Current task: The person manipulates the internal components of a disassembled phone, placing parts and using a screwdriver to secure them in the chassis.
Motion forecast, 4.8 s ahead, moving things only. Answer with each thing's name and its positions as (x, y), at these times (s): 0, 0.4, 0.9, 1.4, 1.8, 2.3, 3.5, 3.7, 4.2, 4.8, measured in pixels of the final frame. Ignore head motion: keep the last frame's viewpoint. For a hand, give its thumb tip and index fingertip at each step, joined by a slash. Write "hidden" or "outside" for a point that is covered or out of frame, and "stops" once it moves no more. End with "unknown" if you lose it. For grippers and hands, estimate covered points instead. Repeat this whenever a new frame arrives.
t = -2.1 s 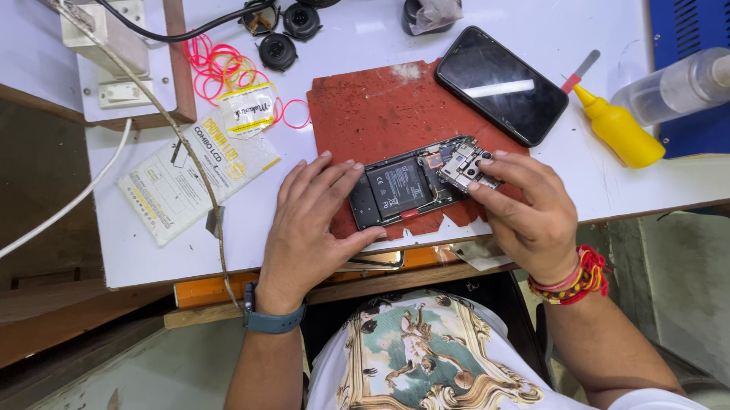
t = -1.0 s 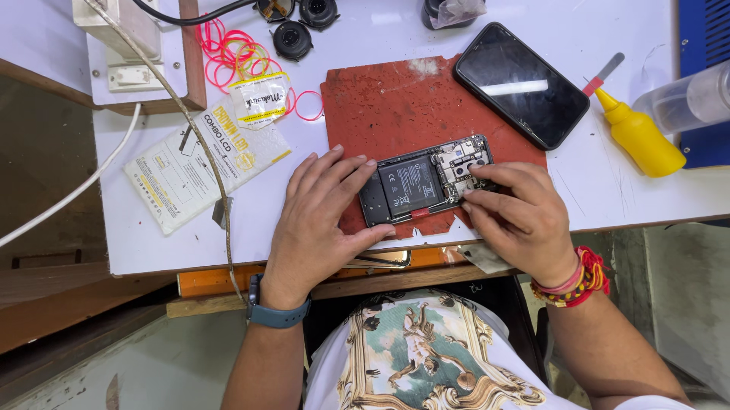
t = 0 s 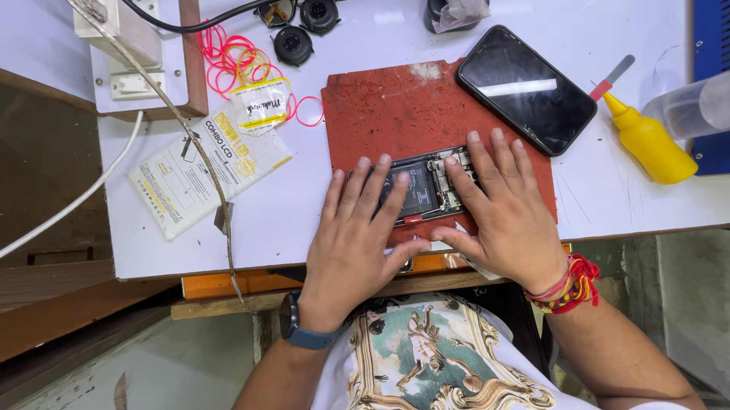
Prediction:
left hand: (426, 249)/(403, 174) (416, 227)/(398, 170) (415, 226)/(396, 168) (430, 228)/(406, 160) (459, 215)/(444, 148) (454, 209)/(444, 172) (455, 213)/(437, 173) (456, 213)/(434, 175) (454, 213)/(436, 175) (456, 216)/(440, 172)
right hand: (431, 234)/(451, 159) (437, 225)/(465, 151) (464, 208)/(484, 172) (489, 200)/(484, 183) (482, 203)/(486, 182) (485, 197)/(499, 176) (473, 205)/(485, 187) (473, 205)/(484, 192) (469, 209)/(483, 183) (470, 201)/(486, 184)

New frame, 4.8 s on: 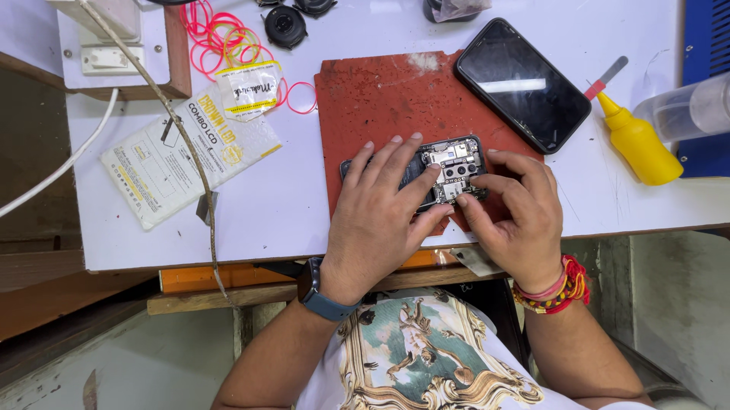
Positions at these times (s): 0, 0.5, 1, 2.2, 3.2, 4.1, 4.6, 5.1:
left hand: (448, 212)/(433, 166) (448, 213)/(431, 167) (438, 206)/(431, 169) (430, 197)/(422, 169) (431, 197)/(424, 169) (434, 198)/(425, 168) (445, 203)/(426, 166) (447, 205)/(427, 168)
right hand: (462, 197)/(478, 180) (464, 195)/(474, 182) (467, 195)/(481, 181) (463, 196)/(476, 184) (460, 203)/(485, 187) (455, 202)/(471, 190) (487, 197)/(482, 192) (477, 194)/(507, 144)

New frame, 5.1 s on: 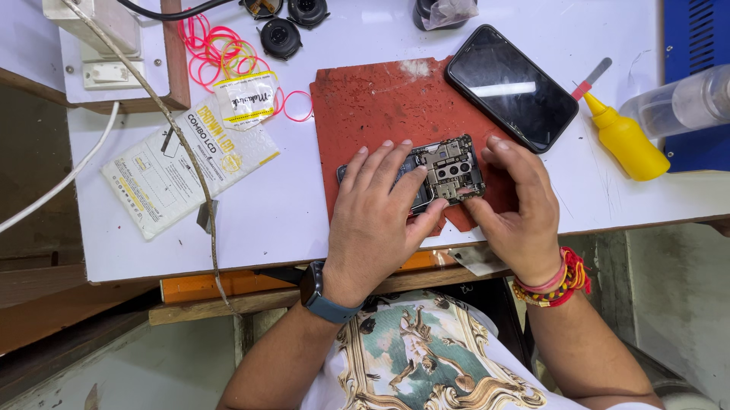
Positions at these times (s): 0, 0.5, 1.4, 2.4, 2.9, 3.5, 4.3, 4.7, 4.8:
left hand: (441, 206)/(421, 170) (439, 204)/(421, 168) (440, 205)/(421, 170) (441, 204)/(442, 170) (439, 204)/(440, 171) (447, 211)/(433, 168) stops
right hand: (471, 195)/(497, 145) (475, 182)/(477, 160) (475, 193)/(482, 166) (474, 180)/(475, 164) (498, 194)/(472, 166) (484, 191)/(470, 169) (452, 200)/(455, 168) stops

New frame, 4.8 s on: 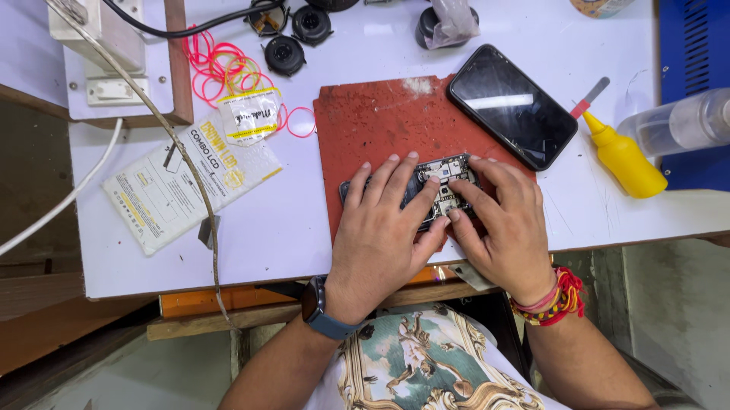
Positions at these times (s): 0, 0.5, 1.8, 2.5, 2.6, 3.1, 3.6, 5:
left hand: (443, 223)/(434, 179) (442, 221)/(431, 182) (442, 223)/(431, 181) (443, 221)/(431, 180) (444, 219)/(432, 178) (444, 219)/(433, 178) (443, 221)/(432, 181) (418, 241)/(422, 198)
right hand: (453, 214)/(456, 182) (472, 190)/(464, 169) (475, 190)/(466, 171) (482, 198)/(468, 173) (469, 212)/(461, 180) (462, 211)/(458, 175) (457, 205)/(450, 171) (456, 209)/(458, 174)

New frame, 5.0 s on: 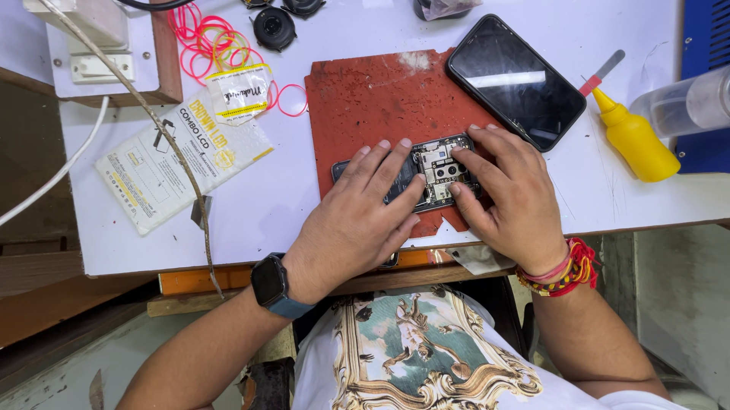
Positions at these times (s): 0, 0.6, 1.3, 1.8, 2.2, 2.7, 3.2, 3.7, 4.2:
left hand: (413, 222)/(419, 178) (416, 227)/(422, 176) (414, 225)/(419, 178) (416, 221)/(415, 166) (425, 217)/(413, 165) (427, 217)/(416, 164) stops

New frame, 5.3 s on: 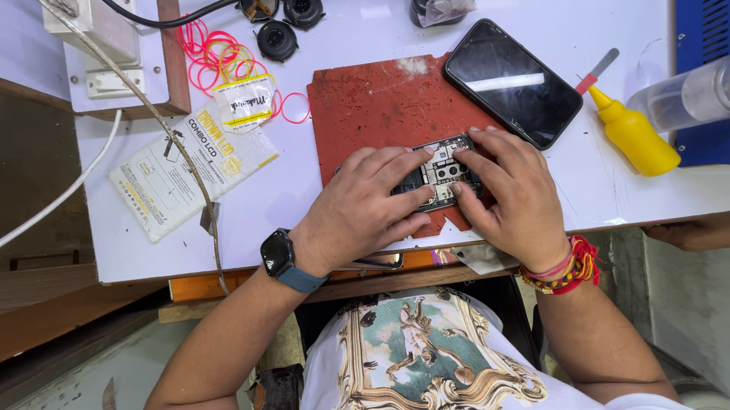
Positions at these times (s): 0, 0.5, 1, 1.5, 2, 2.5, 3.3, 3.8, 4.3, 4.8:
left hand: (422, 222)/(426, 194) (422, 219)/(423, 197) (421, 219)/(427, 191) (417, 222)/(426, 191) (413, 224)/(418, 197) (416, 224)/(422, 191) (413, 222)/(416, 182) (430, 242)/(428, 183) stops
right hand: (457, 187)/(459, 153) (456, 188)/(457, 153) (456, 186)/(474, 134) (446, 194)/(456, 153) (444, 196)/(452, 155) (478, 174)/(482, 156) (468, 195)/(474, 161) (487, 193)/(468, 178) (475, 194)/(460, 181) (481, 193)/(467, 177)

